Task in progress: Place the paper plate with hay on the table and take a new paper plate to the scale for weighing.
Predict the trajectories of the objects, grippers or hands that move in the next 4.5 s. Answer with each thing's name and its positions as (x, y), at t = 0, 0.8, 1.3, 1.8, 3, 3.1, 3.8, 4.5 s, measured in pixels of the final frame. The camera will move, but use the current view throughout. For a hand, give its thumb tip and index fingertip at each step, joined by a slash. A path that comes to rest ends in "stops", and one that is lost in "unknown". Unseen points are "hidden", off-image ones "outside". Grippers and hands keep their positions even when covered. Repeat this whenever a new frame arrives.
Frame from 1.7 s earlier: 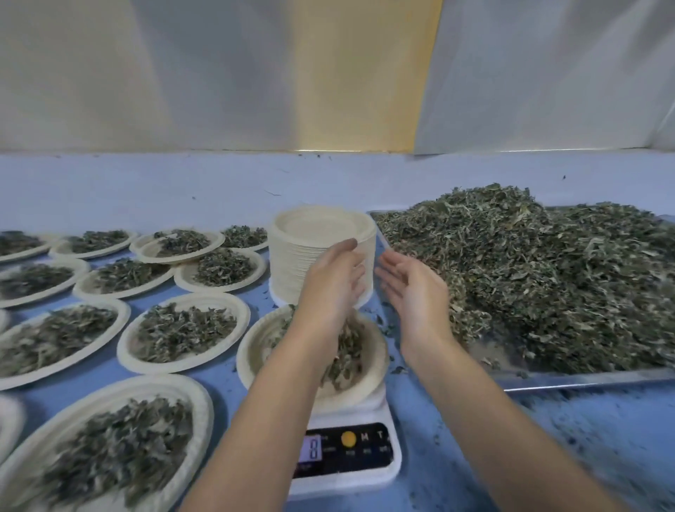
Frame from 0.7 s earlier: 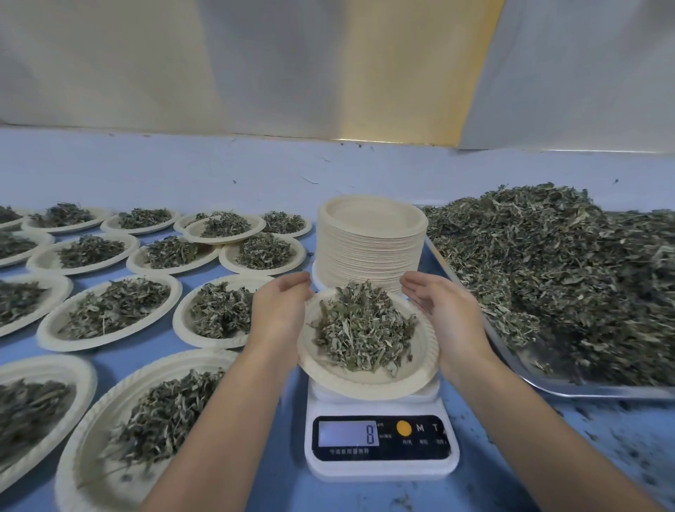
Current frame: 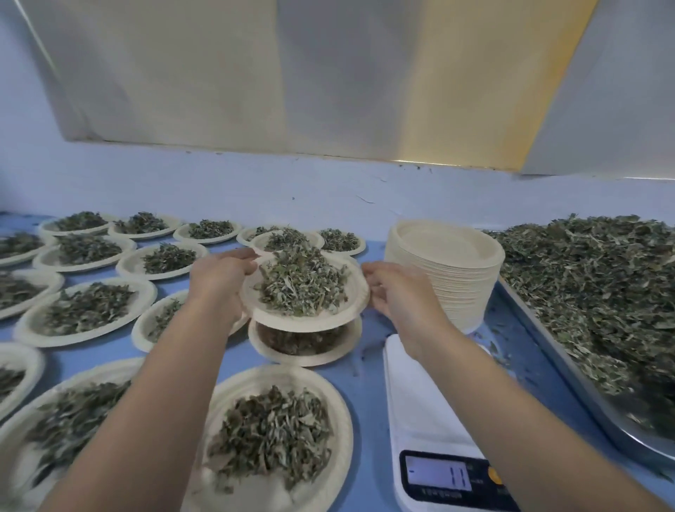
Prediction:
paper plate with hay: (305, 288) (269, 282) (267, 282) (257, 281) stops
paper plate: (446, 244) (446, 244) (446, 244) (446, 244) (452, 226) (451, 221) (464, 298) (451, 375)
left hand: (253, 271)/(258, 254) (219, 259)/(217, 259) (221, 248)/(230, 244) (335, 228)/(356, 221) (405, 264)/(416, 256) (404, 256)/(416, 253) (391, 280)/(401, 270) (381, 341)/(371, 347)
right hand: (369, 281)/(356, 282) (308, 264)/(309, 267) (321, 266)/(326, 269) (365, 244)/(349, 240) (443, 255)/(434, 246) (441, 264)/(435, 256) (523, 264)/(517, 250) (488, 342)/(502, 358)

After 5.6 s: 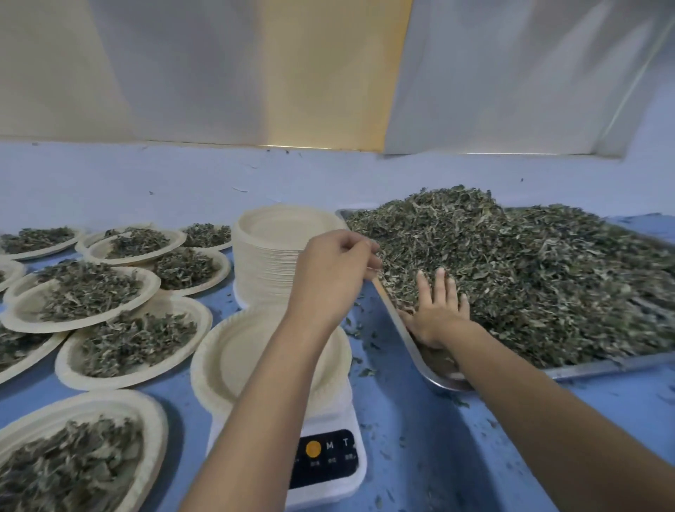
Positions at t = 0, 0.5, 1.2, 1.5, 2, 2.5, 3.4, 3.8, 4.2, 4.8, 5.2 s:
handful of hay: hidden hidden hidden hidden (420, 275) (337, 233) (271, 353) (265, 362) stops
left hand: (362, 242)/(384, 248) (376, 224)/(398, 226) (367, 228)/(388, 229) (365, 229)/(386, 230) (338, 233)/(360, 234) (223, 224)/(251, 221) (198, 225)/(222, 223) (200, 228)/(224, 224) (207, 232)/(233, 229) (219, 233)/(244, 234) (222, 233)/(246, 235)
right hand: (395, 306)/(420, 271) (380, 286)/(385, 267) (380, 282)/(383, 256) (381, 285)/(382, 275) (425, 243)/(415, 246) (347, 198)/(321, 201) (233, 314)/(262, 337) (262, 261)/(237, 272) (287, 241)/(266, 264) (290, 236)/(270, 263) (285, 241)/(267, 267)

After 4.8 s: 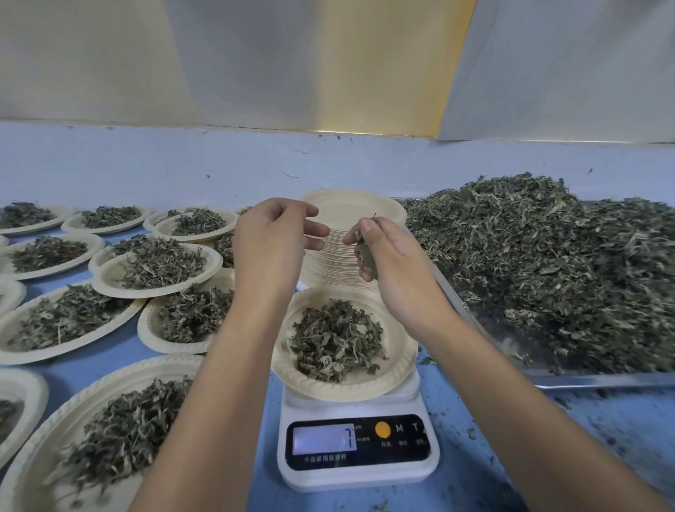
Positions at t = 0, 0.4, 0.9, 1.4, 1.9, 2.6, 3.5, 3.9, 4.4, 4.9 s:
left hand: (294, 210)/(319, 211) (296, 210)/(321, 213) (295, 209)/(318, 213) (298, 213)/(320, 215) (368, 218)/(386, 210) (452, 246)/(471, 245) (398, 244)/(423, 240) (292, 251)/(315, 243) (273, 278)/(289, 263) (281, 290)/(283, 268)
right hand: (363, 216)/(344, 242) (358, 221)/(340, 246) (356, 222)/(339, 246) (352, 229)/(336, 254) (405, 213)/(382, 228) (500, 266)/(475, 248) (417, 244)/(407, 222) (380, 262)/(363, 246) (391, 282)/(374, 267) (389, 280)/(370, 264)

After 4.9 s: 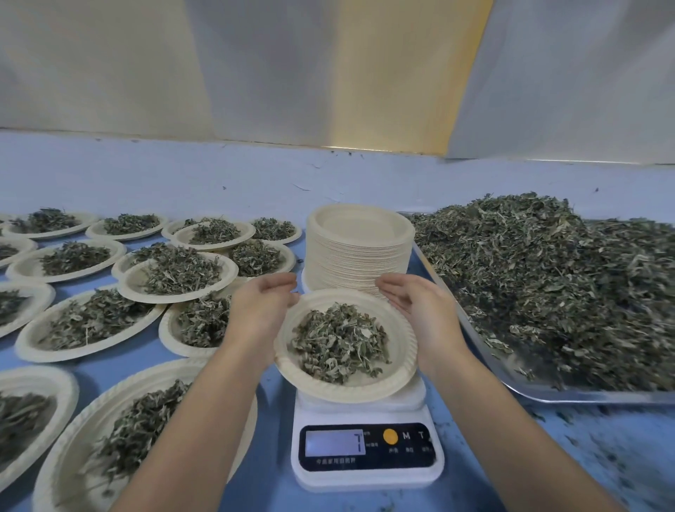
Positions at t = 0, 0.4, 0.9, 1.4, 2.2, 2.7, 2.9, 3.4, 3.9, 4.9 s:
paper plate: (345, 345) (272, 328) (107, 337) (83, 371) stops
paper plate: (361, 226) (361, 226) (361, 226) (361, 226) (361, 226) (361, 226) (361, 226) (361, 226) (361, 224) (356, 263)
handful of hay: (339, 342) (267, 325) (104, 336) (85, 369) stops
left hand: (295, 300)/(297, 279) (232, 291)/(236, 266) (71, 311)/(84, 276) (55, 338)/(79, 306) (72, 287)/(87, 272) (246, 241)/(266, 229) (292, 239)/(313, 227) (285, 249)/(300, 235) (287, 250)/(302, 238) (300, 249)/(298, 226)
right hand: (398, 294)/(380, 278) (334, 283)/(321, 258) (192, 281)/(178, 276) (170, 311)/(154, 305) (182, 297)/(168, 288) (272, 256)/(265, 263) (334, 236)/(329, 232) (362, 243)/(344, 227) (361, 241)/(342, 223) (417, 253)/(414, 224)

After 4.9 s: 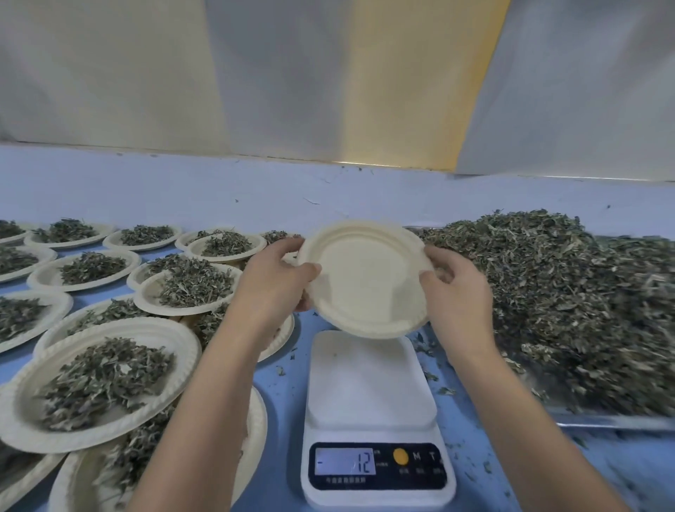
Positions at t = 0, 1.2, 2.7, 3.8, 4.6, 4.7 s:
paper plate: (367, 279) (368, 369) stops
left hand: (312, 264)/(311, 241) (306, 299)/(296, 313) (502, 277)/(514, 289) (476, 266)/(490, 278) (455, 279)/(474, 292) (445, 277)/(466, 290)
right hand: (427, 270)/(425, 241) (415, 307)/(407, 301) (507, 315)/(524, 312) (461, 302)/(462, 295) (519, 280)/(501, 285) (523, 276)/(506, 284)

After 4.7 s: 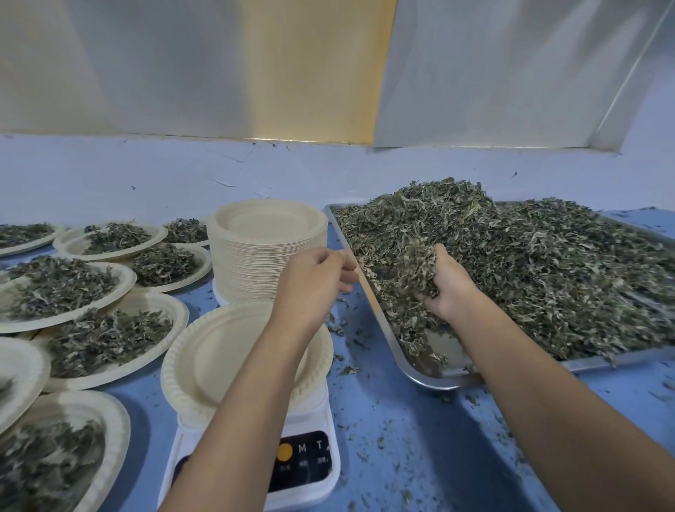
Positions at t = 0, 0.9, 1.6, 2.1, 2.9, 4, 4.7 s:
handful of hay: (415, 274) (238, 286) (238, 293) (236, 298) (200, 280) (209, 281) (231, 284)
left hand: (338, 252)/(358, 264) (206, 224)/(248, 237) (205, 250)/(229, 253) (177, 247)/(197, 255) (172, 242)/(197, 246) (193, 251)/(205, 253) (192, 240)/(217, 250)
right hand: (427, 245)/(413, 253) (233, 249)/(229, 262) (236, 255)/(233, 258) (249, 270)/(253, 268) (248, 261)/(233, 263) (227, 260)/(217, 260) (228, 279)/(220, 269)

